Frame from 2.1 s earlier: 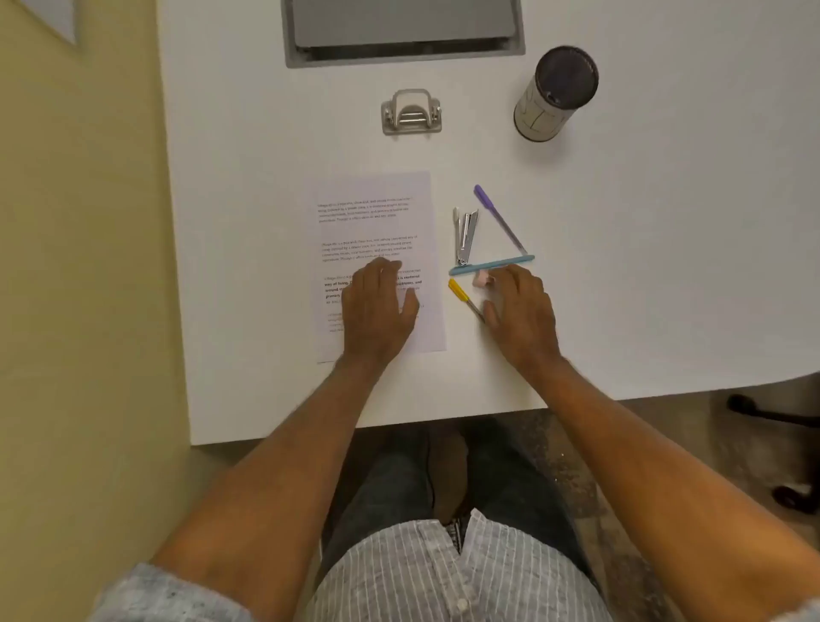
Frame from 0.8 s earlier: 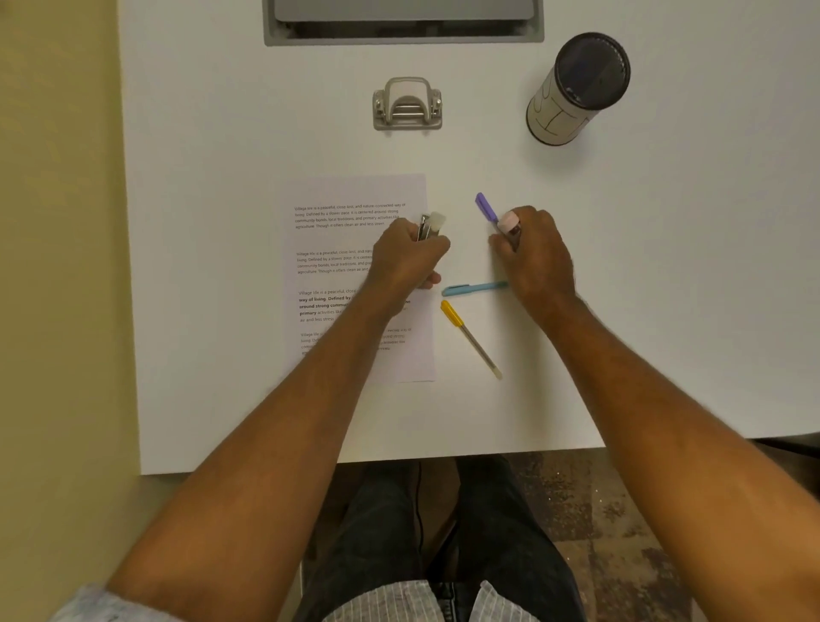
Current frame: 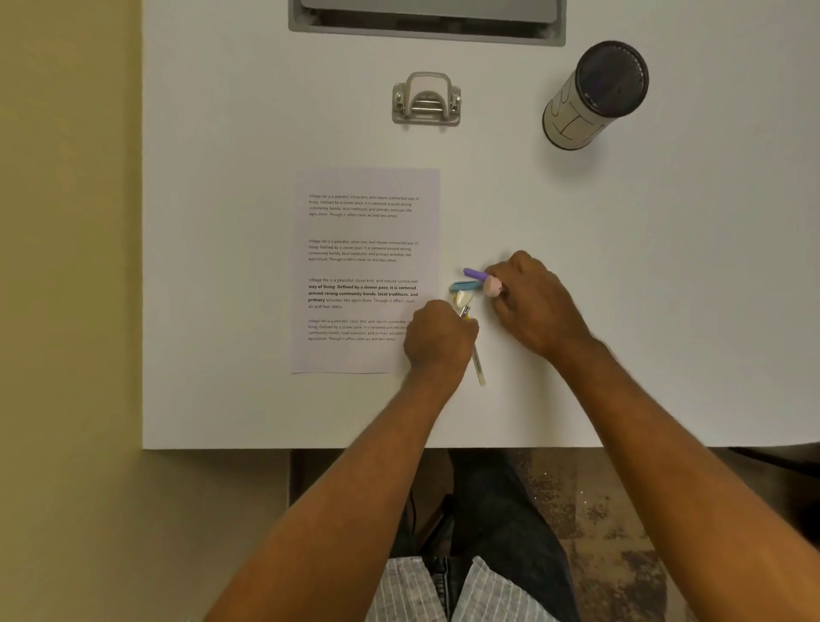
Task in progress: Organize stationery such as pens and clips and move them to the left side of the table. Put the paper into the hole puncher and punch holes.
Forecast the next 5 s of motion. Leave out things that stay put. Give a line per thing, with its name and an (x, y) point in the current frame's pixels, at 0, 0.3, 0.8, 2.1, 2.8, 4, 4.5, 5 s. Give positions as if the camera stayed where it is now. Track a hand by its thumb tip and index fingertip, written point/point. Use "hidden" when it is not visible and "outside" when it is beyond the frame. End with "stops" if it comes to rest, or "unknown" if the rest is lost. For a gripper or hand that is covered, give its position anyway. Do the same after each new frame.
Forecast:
small metal stapler: (460, 303) (452, 298) (360, 259) (183, 141) (176, 144) (180, 156) stops
purple pen: (479, 276) (476, 281) (406, 246) (213, 140) (221, 153) (227, 166) stops
light blue pen: (466, 286) (438, 275) (387, 254) (179, 121) (196, 150) (201, 159) stops
yellow pen: (475, 355) (468, 355) (366, 263) (151, 125) (164, 127) (196, 165) stops
small pink-capped vial: (493, 286) (494, 286) (419, 262) (204, 149) (209, 165) stops
left hand: (471, 319)/(453, 324) (464, 311)/(459, 323) (380, 264)/(392, 257) (194, 149)/(191, 145) (189, 150)/(178, 154) (324, 241)/(295, 212) (375, 271)/(325, 230) (376, 271)/(324, 230)
right hand: (495, 289)/(492, 277) (495, 284)/(498, 288) (391, 265)/(392, 265) (203, 144)/(218, 141) (219, 159)/(228, 139) (351, 208)/(348, 188) (394, 224)/(416, 178) (382, 198)/(414, 166)

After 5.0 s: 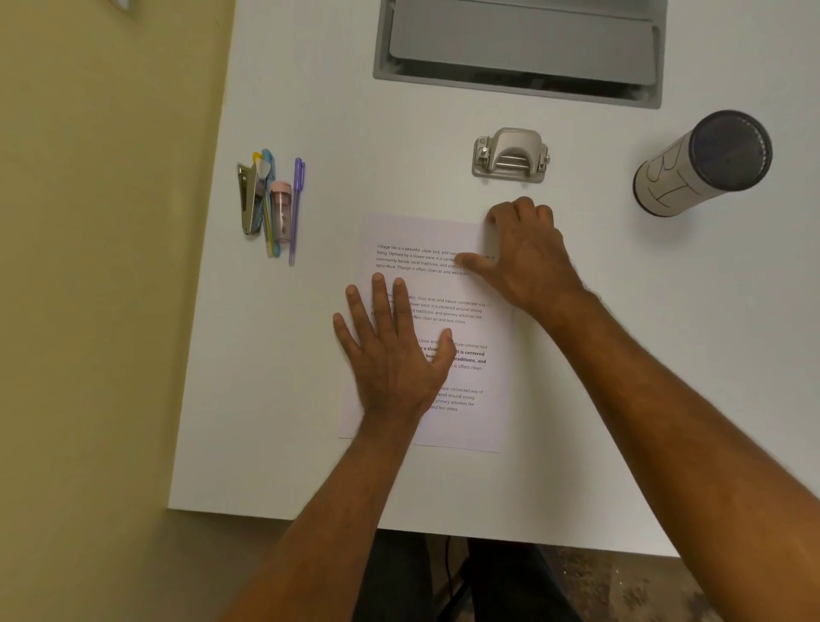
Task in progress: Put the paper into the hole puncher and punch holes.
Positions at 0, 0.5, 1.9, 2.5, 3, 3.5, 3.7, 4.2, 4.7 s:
printed paper sheets: (430, 330) (430, 330) (438, 332) (478, 318) (505, 282) (509, 281) (505, 272) (510, 256) (503, 258)
left hand: (442, 331)/(390, 284) (443, 330)/(390, 283) (422, 328)/(372, 286) (375, 302)/(339, 280) (395, 296)/(393, 296) (408, 275)/(421, 268) (407, 262)/(421, 256) (398, 249)/(404, 254) (494, 136)/(485, 115)
right hand: (457, 255)/(493, 223) (450, 241)/(480, 212) (486, 251)/(483, 244) (570, 295)/(567, 291) (601, 309)/(600, 305) (606, 313)/(599, 307) (609, 292)/(597, 292) (608, 288)/(598, 287) (607, 286)/(597, 285)

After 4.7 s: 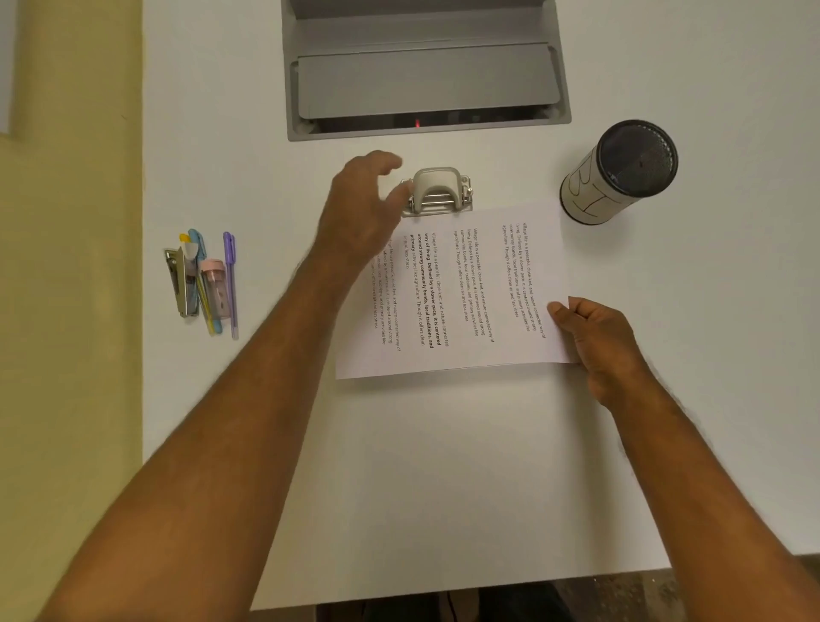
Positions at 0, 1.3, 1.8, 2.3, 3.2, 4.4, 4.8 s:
printed paper sheets: (450, 291) (446, 274) (446, 273) (444, 274) (442, 274) (443, 275) (444, 282)
left hand: (408, 182)/(398, 162) (429, 173)/(423, 173) (429, 169)/(423, 171) (436, 156)/(423, 173) (441, 164)/(421, 174) (441, 171)/(425, 181) (444, 172)/(430, 181)
right hand: (552, 304)/(543, 304) (545, 285)/(537, 283) (545, 281)/(536, 279) (543, 281)/(538, 279) (545, 283)/(535, 285) (543, 288)/(536, 286) (545, 300)/(535, 298)

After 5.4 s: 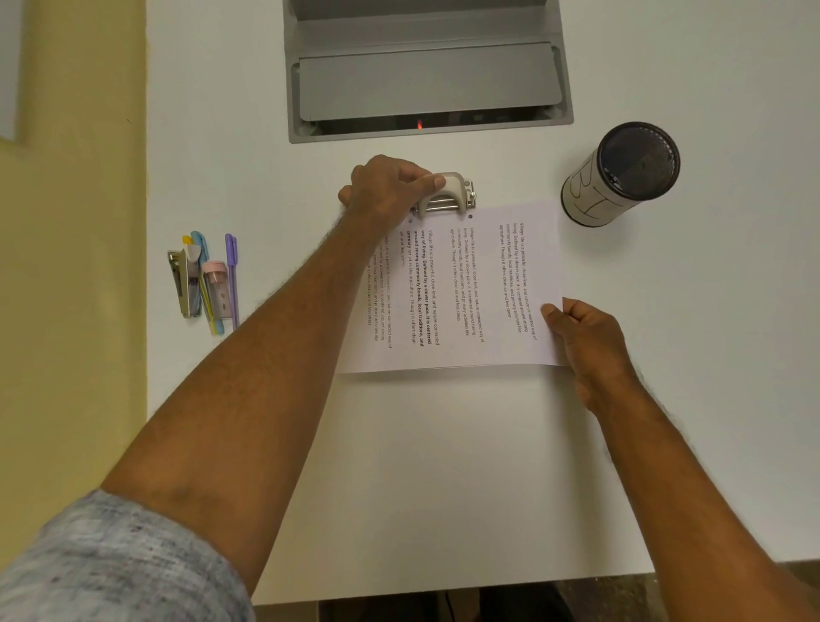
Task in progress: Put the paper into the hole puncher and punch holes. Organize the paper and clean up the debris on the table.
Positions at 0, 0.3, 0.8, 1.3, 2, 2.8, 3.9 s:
printed paper sheets: (446, 290) (449, 298) (435, 335) (408, 376) (421, 356) (442, 318) (476, 336)
left hand: (442, 171)/(432, 185) (436, 168)/(421, 168) (373, 249)/(369, 252) (345, 329)/(346, 351) (347, 371)/(362, 377) (328, 355)/(348, 348) (365, 357)/(353, 328)
right hand: (548, 306)/(537, 305) (548, 310)/(538, 308) (533, 315)/(522, 313) (494, 314)/(486, 315) (471, 350)/(465, 336) (515, 338)/(516, 305) (543, 359)/(570, 322)

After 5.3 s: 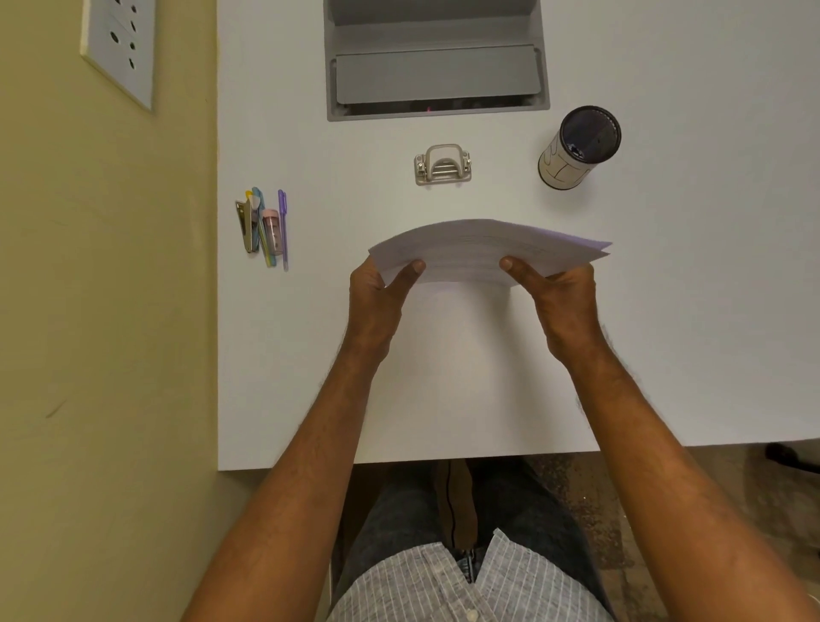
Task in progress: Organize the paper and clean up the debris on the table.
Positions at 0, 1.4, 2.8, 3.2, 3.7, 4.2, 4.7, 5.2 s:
printed paper sheets: (471, 253) (481, 241) (432, 255) (410, 277) (329, 282) (345, 283) (352, 287) (356, 290)
left hand: (418, 263)/(410, 241) (422, 257)/(419, 236) (375, 267)/(382, 255) (355, 292)/(360, 280) (297, 311)/(295, 294) (310, 303)/(309, 285) (315, 303)/(314, 288) (321, 305)/(322, 289)
right hand: (506, 260)/(523, 235) (520, 254)/(539, 227) (492, 259)/(494, 258) (470, 272)/(464, 279) (388, 405)/(386, 374) (395, 285)/(397, 253) (466, 265)/(487, 231) (441, 319)/(443, 281)

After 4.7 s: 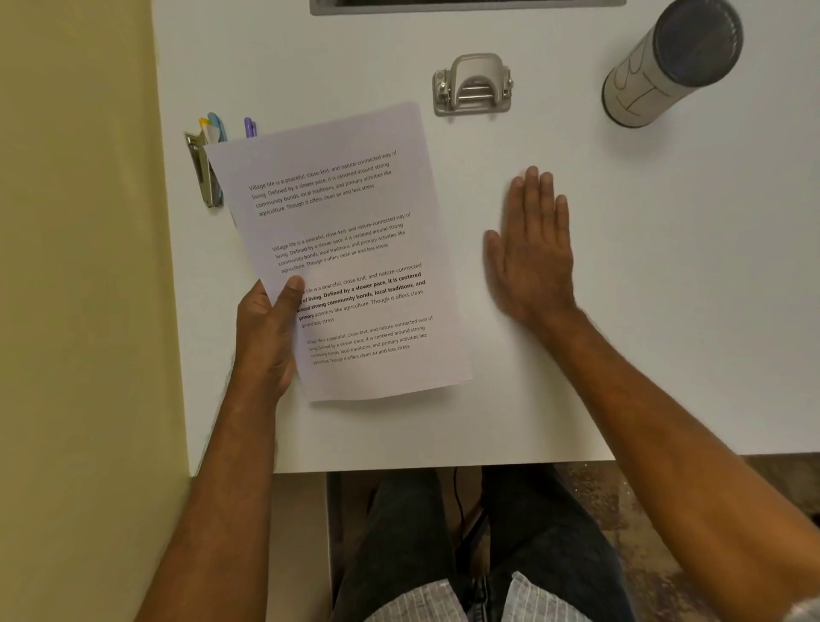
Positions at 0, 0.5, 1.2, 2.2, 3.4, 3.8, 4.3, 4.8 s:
printed paper sheets: (348, 258) (353, 261) (358, 278) (384, 283) (357, 300) (351, 300) stops
left hand: (299, 280)/(298, 259) (308, 282)/(308, 260) (312, 290)/(313, 272) (331, 298)/(337, 283) (273, 295)/(280, 298) (274, 298)/(272, 303) (275, 301)/(267, 303) (276, 300)/(268, 296)
right hand: (498, 230)/(528, 184) (463, 301)/(466, 250) (487, 316)/(493, 265) (480, 273)/(483, 247) (426, 303)/(432, 277) (421, 306)/(426, 276) stops

